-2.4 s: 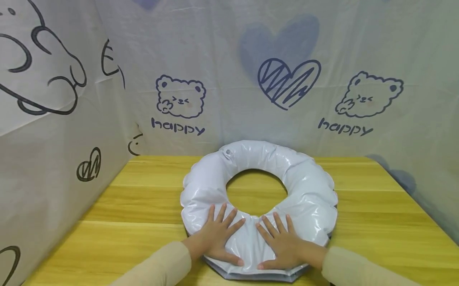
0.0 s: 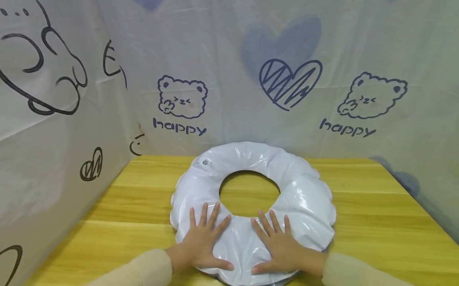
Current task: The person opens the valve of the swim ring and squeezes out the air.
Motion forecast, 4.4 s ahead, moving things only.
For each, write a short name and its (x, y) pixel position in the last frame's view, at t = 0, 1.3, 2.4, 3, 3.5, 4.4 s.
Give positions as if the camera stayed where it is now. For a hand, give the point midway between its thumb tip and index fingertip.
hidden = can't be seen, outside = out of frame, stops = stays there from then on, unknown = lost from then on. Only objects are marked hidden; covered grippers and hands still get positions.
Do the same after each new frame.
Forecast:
white inflatable swim ring: (252, 210) (249, 208) (253, 209) (261, 212) stops
left hand: (229, 234) (231, 232) (246, 241) (264, 248) (279, 261) (269, 249)
right hand: (249, 238) (247, 236) (267, 236) (284, 231) (301, 221) unknown

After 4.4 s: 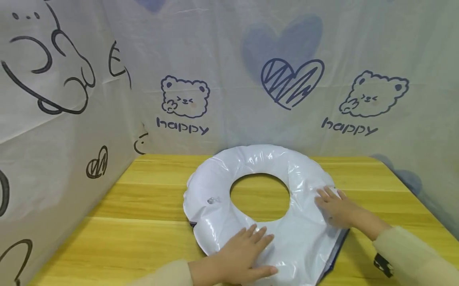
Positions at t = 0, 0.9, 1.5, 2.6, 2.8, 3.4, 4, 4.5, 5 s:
left hand: (271, 247) (244, 240) (245, 243) (259, 233) (251, 217) (211, 192) (221, 204) (222, 208) (222, 209)

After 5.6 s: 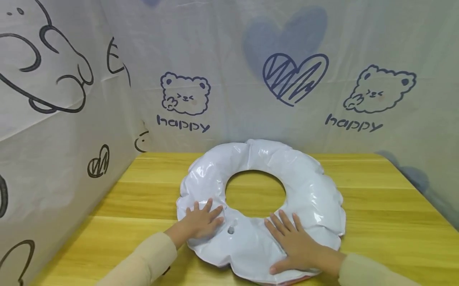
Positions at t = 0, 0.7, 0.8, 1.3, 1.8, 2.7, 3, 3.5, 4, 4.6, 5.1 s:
left hand: (222, 209) (231, 222) (233, 223) (245, 233) (257, 234) (236, 198) (224, 190) (227, 198) (226, 196) (239, 223) (245, 233)
right hand: (264, 238) (289, 230) (292, 229) (296, 220) (270, 232) (285, 209) (294, 203) (291, 207) (291, 207) (284, 217) (273, 227)

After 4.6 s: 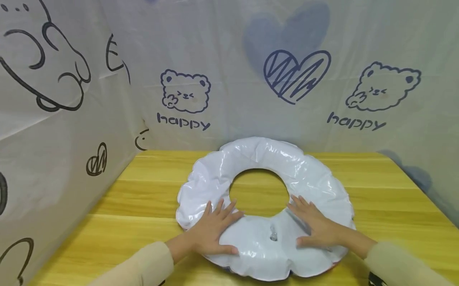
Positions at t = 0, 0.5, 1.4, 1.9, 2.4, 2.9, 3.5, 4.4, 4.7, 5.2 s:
left hand: (238, 221) (245, 232) (251, 230) (260, 238) (246, 217) (217, 189) (217, 194) (241, 228) (242, 232) (241, 232)
right hand: (284, 216) (273, 226) (272, 228) (268, 237) (278, 215) (296, 194) (295, 199) (272, 231) (269, 234) (270, 236)

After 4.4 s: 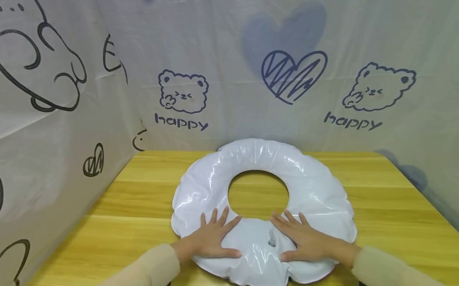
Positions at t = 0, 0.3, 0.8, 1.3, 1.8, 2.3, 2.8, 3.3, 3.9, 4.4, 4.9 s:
white inflatable swim ring: (263, 209) (262, 209) (262, 209) (263, 210) (264, 209) (269, 207) stops
left hand: (239, 228) (241, 232) (239, 232) (214, 202) (202, 199) (208, 198) (210, 196) (239, 216) (256, 243) (257, 247) (256, 242)
right hand: (271, 231) (267, 234) (268, 236) (292, 200) (306, 196) (313, 200) (314, 199) (280, 162) (267, 172) (266, 176) (265, 177)

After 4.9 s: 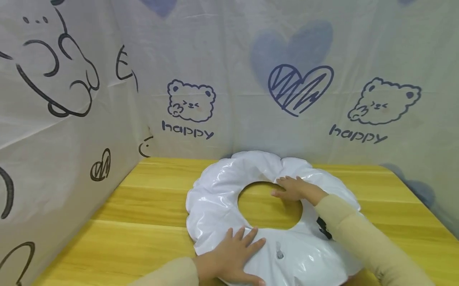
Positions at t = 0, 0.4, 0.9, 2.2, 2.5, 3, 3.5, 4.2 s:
left hand: (261, 253) (249, 240) (251, 244) (212, 204) (214, 203) (236, 230) (246, 241) (248, 259)
right hand: (270, 186) (276, 229) (275, 239) (321, 199) (318, 194) (301, 234) (301, 247) (300, 258)

